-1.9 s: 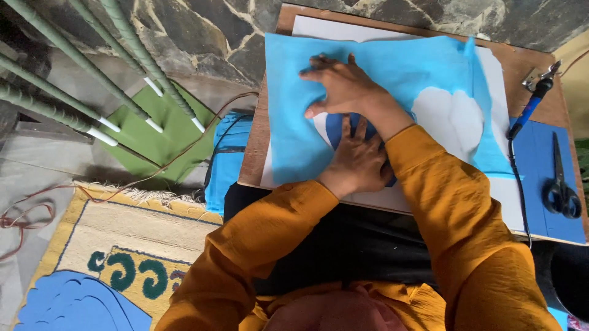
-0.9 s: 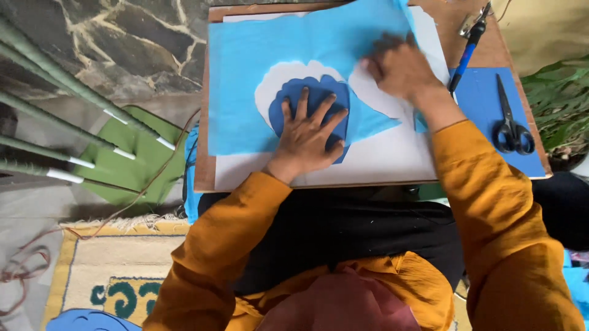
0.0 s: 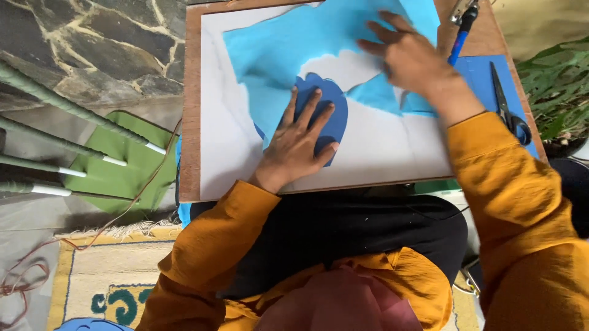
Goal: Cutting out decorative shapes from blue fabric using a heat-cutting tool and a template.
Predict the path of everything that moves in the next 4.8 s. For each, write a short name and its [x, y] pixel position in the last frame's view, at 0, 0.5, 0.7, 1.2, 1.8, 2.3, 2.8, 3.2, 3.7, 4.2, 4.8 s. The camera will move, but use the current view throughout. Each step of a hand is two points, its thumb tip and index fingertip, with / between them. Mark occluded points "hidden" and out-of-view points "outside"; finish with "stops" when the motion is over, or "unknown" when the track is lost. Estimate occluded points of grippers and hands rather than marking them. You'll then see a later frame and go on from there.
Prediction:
dark blue petal template: [308, 120] [298, 103] [304, 115] [298, 126] [304, 123] [300, 127] stops
light blue fabric sheet with cutouts: [327, 32] [300, 43] [319, 31] [302, 39] [302, 39] [302, 39] [306, 29] [313, 27] stops
blue-handled soldering iron: [463, 31] [463, 31] [463, 31] [463, 31] [532, 16] [439, 39] [375, 7] [397, 50] [388, 64] [388, 65] [396, 68]
left hand: [336, 146]/[331, 107] [331, 147]/[326, 117] [330, 150]/[321, 117] [337, 151]/[321, 104] [335, 137]/[329, 103] [333, 133]/[324, 101] stops
right hand: [395, 60]/[363, 41] [227, 138]/[209, 129] [226, 110]/[207, 90] [475, 31]/[475, 19] [515, 3]/outside [431, 39]/[444, 26] [372, 5]/outside [376, 52]/[381, 46] [364, 65]/[376, 66] [365, 66]/[375, 64] [374, 70]/[387, 67]

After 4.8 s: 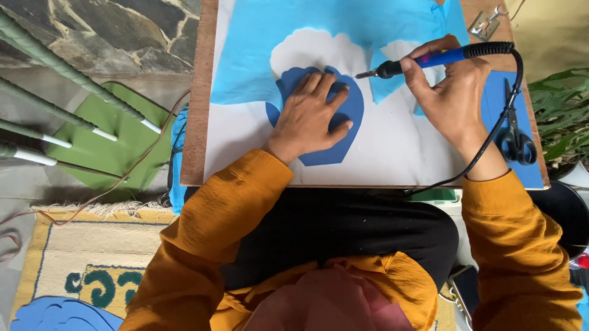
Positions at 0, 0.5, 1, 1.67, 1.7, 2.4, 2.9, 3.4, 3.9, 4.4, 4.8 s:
dark blue petal template: [316, 114] [316, 114] [312, 115] [316, 114] [315, 115] [315, 115] [317, 117] [338, 152] [345, 175] [514, 133] [378, 252]
light blue fabric sheet with cutouts: [336, 18] [336, 18] [336, 18] [336, 18] [336, 18] [337, 22] [341, 26] [338, 48] stops
blue-handled soldering iron: [425, 61] [432, 68] [558, 41] [488, 36] [478, 60] [478, 60] [478, 60] [478, 60] [478, 60] hidden hidden
light blue fabric petal: hidden hidden hidden hidden hidden hidden hidden hidden [327, 212] [272, 234] [293, 264]
left hand: [348, 121]/[344, 89] [349, 121]/[344, 89] [349, 121]/[344, 88] [350, 119]/[347, 85] [350, 118]/[347, 85] [346, 121]/[344, 87] [330, 104]/[334, 82] [258, 98]/[265, 80] [322, 205]/[324, 207] [249, 255]/[260, 253] [264, 278]/[277, 268]
right hand: [403, 60]/[416, 59] [407, 68]/[417, 70] [537, 30]/[548, 17] [481, 53]/[471, 31] [472, 54]/[457, 28] [355, 97]/[354, 69] [380, 89]/[370, 70] [369, 208]/[347, 189] [357, 233]/[377, 223] [523, 142]/[551, 148] [404, 262]/[400, 207]

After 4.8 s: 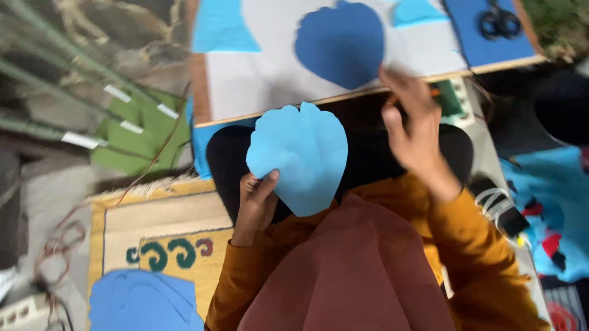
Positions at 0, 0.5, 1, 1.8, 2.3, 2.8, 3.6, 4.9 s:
light blue fabric petal: [298, 156] [422, 201] [493, 278] outside outside outside outside hidden
left hand: [275, 171]/[285, 163] [380, 200]/[390, 194] [435, 256]/[441, 244] [417, 237]/[429, 242] [421, 243]/[432, 249] [423, 241]/[434, 246] [424, 241]/[435, 245] [412, 255]/[422, 250]
right hand: [387, 113]/[381, 74] [459, 219]/[451, 230] [521, 306]/[511, 318] outside outside outside outside outside/[508, 325]

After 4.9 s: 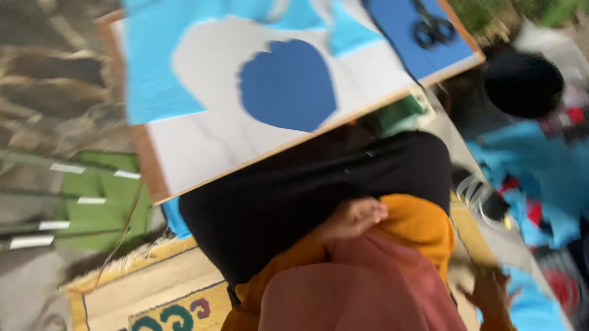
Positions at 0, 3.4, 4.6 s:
long creased light blue fabric strip: hidden [138, 179] [194, 244]
left hand: [373, 216]/[382, 211] [138, 206]/[145, 211] [165, 282]/[187, 260]
right hand: [459, 286]/[483, 269] [285, 217]/[272, 205] [236, 239]/[229, 219]

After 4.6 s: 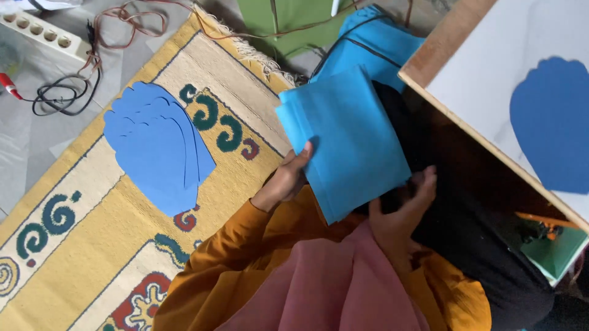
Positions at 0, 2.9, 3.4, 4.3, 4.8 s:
long creased light blue fabric strip: [345, 143] [465, 211] [411, 186] [392, 164] [398, 154]
left hand: [308, 138]/[317, 142] [338, 131]/[338, 134] [276, 78]/[273, 63] [342, 110]/[354, 103] [209, 80]/[187, 56]

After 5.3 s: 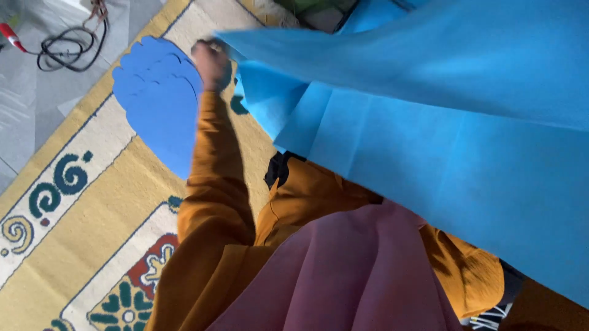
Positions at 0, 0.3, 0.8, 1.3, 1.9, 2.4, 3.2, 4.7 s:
long creased light blue fabric strip: [423, 115] [364, 64] outside [454, 44] [494, 44] [512, 31] stops
left hand: [218, 44]/[218, 41] [208, 9]/[207, 2] outside [569, 122]/outside outside outside outside [578, 140]/outside
right hand: [547, 55]/[546, 27] [407, 63]/[401, 22] [503, 129]/[535, 66] outside outside outside outside outside

